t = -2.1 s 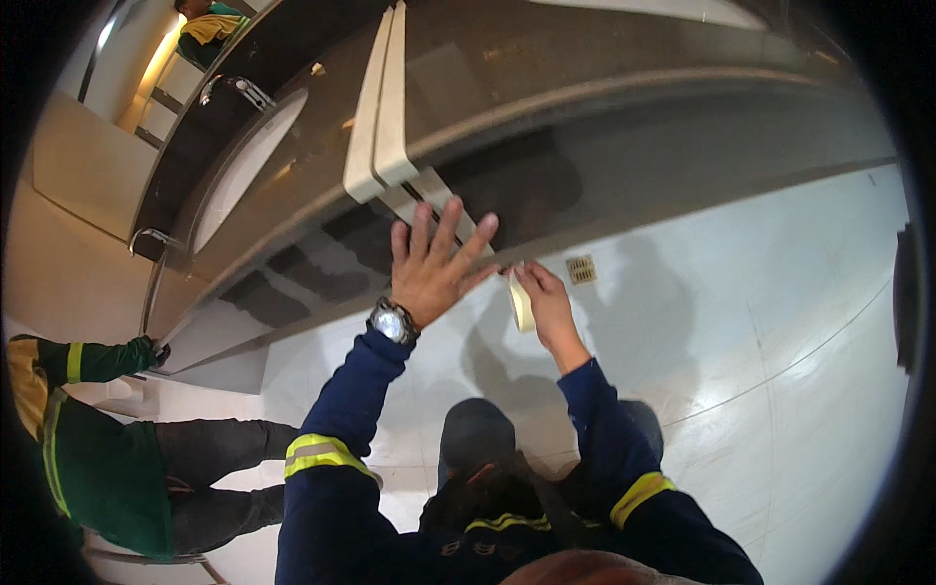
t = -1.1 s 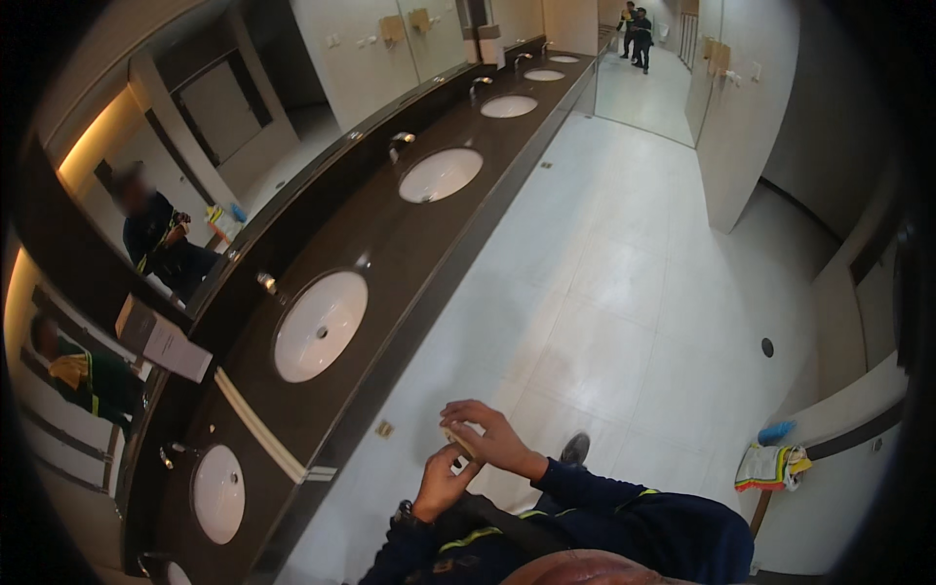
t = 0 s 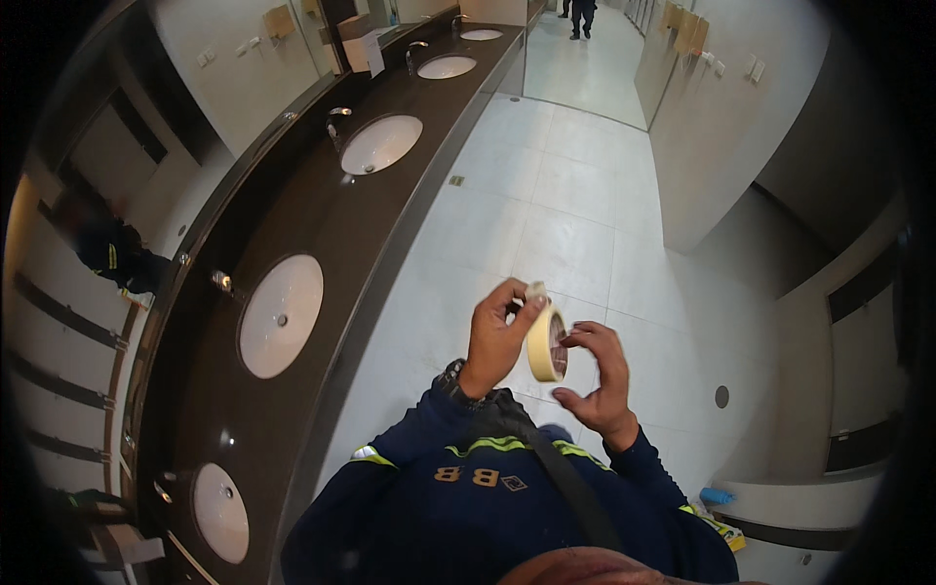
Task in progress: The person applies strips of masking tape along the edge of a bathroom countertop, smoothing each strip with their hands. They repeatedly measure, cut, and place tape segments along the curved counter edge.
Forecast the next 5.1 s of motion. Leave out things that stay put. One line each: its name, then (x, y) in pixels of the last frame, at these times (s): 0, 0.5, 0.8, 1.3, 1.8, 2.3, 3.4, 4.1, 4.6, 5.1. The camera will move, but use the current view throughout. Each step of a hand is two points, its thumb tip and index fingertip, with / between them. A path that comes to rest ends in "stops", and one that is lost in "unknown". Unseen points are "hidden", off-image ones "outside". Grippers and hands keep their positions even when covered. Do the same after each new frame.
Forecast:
roll of cream masking tape: (548, 341) (538, 162) (533, 110) (484, 80) (498, 104) (483, 101) stops
left hand: (540, 301)/(539, 307) (518, 140)/(515, 139) (498, 90)/(494, 91) (464, 76)/(462, 80) (366, 104)/(363, 109) (360, 112)/(354, 117) (360, 112)/(354, 118) (361, 115)/(353, 119) (365, 109)/(359, 113) (368, 112)/(363, 109)
right hand: (546, 385)/(571, 332) (543, 183)/(541, 169) (541, 124)/(539, 114) (492, 88)/(489, 83) (496, 105)/(499, 107) (483, 101)/(485, 101) stops

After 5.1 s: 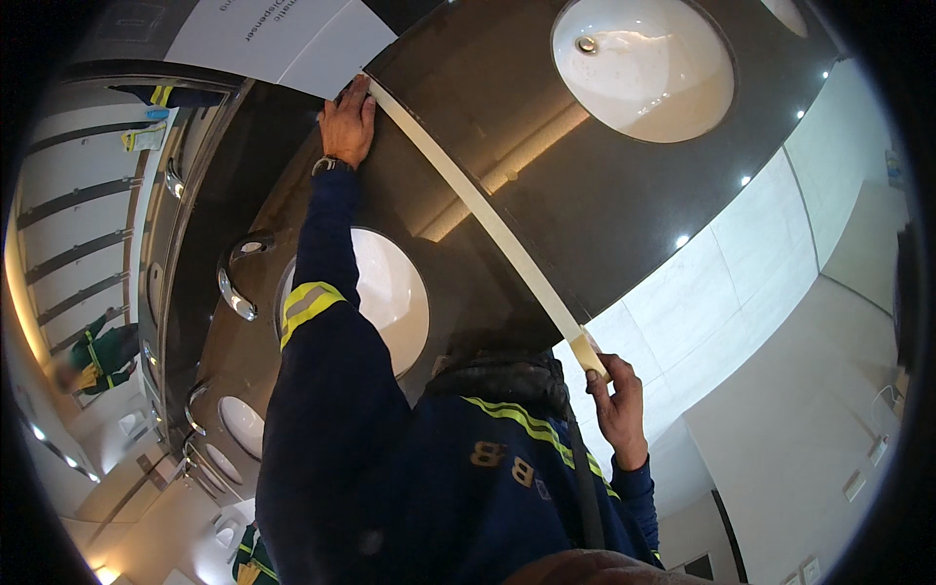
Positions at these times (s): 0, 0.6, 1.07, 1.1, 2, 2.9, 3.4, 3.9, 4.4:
left hand: (369, 99)/(364, 77) (379, 95)/(367, 75) (387, 96)/(366, 74) (388, 97)/(366, 74) (391, 101)/(363, 75) (392, 102)/(362, 74) (394, 102)/(362, 73) (395, 101)/(363, 73) (400, 124)/(393, 94)
right hand: (585, 373)/(591, 364) (595, 363)/(600, 365) (592, 350)/(596, 354) (593, 350)/(596, 354) (594, 340)/(596, 349) (590, 339)/(595, 347) (587, 340)/(592, 350) (587, 353)/(590, 360) (586, 345)/(589, 353)

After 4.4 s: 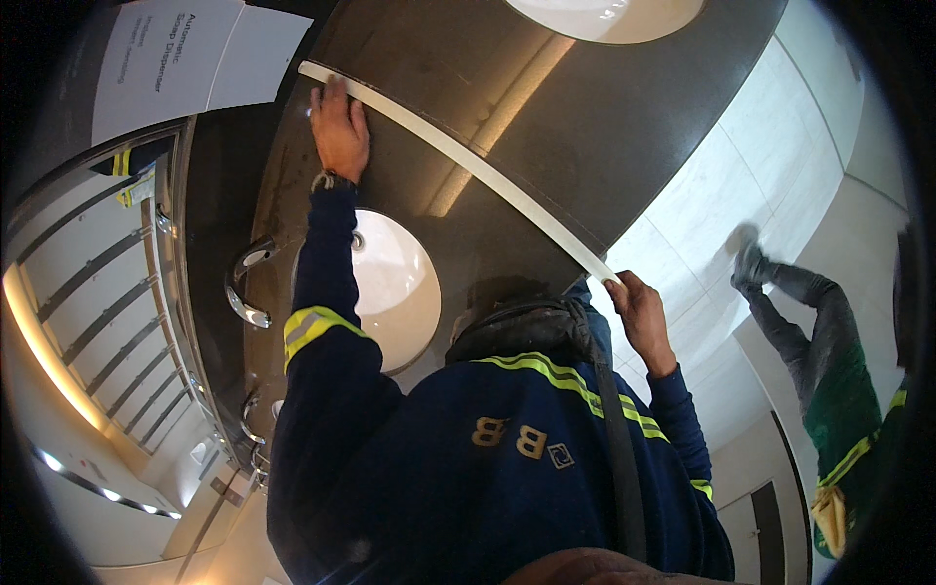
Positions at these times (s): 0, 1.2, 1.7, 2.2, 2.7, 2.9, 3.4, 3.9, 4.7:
roll of cream masking tape: (613, 282) (611, 263) (611, 263) (611, 264) (616, 270) (619, 269) (628, 282) (626, 266) (611, 271)
left hand: (358, 100)/(342, 74) (400, 117)/(360, 88) (401, 116)/(359, 88) (404, 119)/(362, 89) (407, 119)/(363, 89) (405, 119)/(363, 90) (389, 114)/(364, 89) (391, 117)/(366, 90) (430, 133)/(379, 97)
right hand: (608, 279)/(615, 287) (606, 267)/(610, 270) (607, 266)/(611, 269) (609, 269)/(613, 272) (614, 271)/(621, 279) (616, 269)/(623, 277) (624, 290)/(629, 287) (626, 266)/(628, 276) (612, 271)/(611, 276)

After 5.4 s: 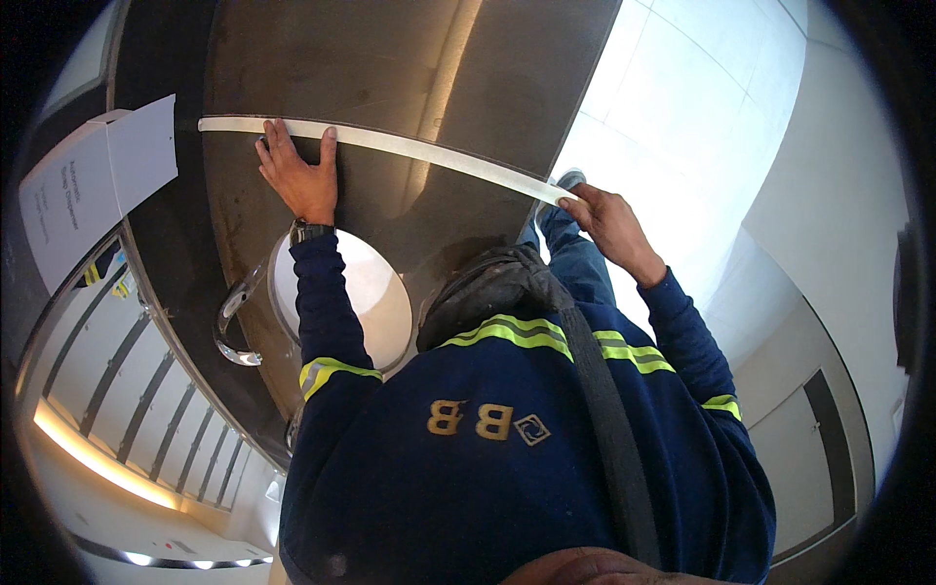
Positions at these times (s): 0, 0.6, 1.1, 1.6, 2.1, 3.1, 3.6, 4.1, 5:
roll of cream masking tape: (566, 197) (566, 195) (563, 191) (565, 199) (561, 202) (552, 205) (572, 221) (571, 216) (571, 214)
left hand: (333, 130)/(276, 120) (334, 131)/(276, 120) (392, 158)/(344, 128) (394, 163)/(362, 133) (397, 154)/(368, 128) (364, 164)/(341, 137) (368, 163)/(344, 135) stops
right hand: (563, 198)/(570, 203) (563, 197)/(569, 200) (558, 192)/(563, 192) (555, 205)/(545, 179) (557, 206)/(543, 185) (547, 206)/(520, 202) (566, 221)/(549, 228) (565, 212)/(547, 219) (564, 210)/(545, 215)

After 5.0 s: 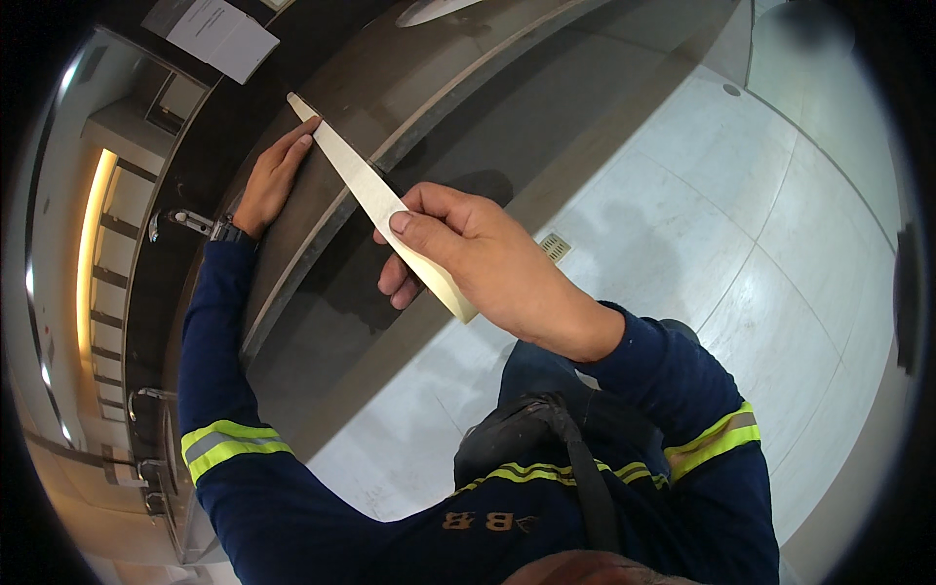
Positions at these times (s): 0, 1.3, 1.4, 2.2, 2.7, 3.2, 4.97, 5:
roll of cream masking tape: (434, 275) (494, 284) (496, 281) (492, 299) (485, 299) (480, 283) stops
left hand: (305, 138)/(317, 122) (379, 202)/(351, 164) (379, 199)/(351, 160) (369, 192)/(341, 156) (352, 189)/(343, 153) (355, 180)/(346, 148) stops
right hand: (395, 217)/(384, 244) (493, 299)/(486, 264) (493, 296)/(487, 262) (492, 297)/(479, 282) (479, 307)/(465, 284) (479, 278)/(465, 261) (465, 262)/(464, 279) (466, 262)/(465, 279)

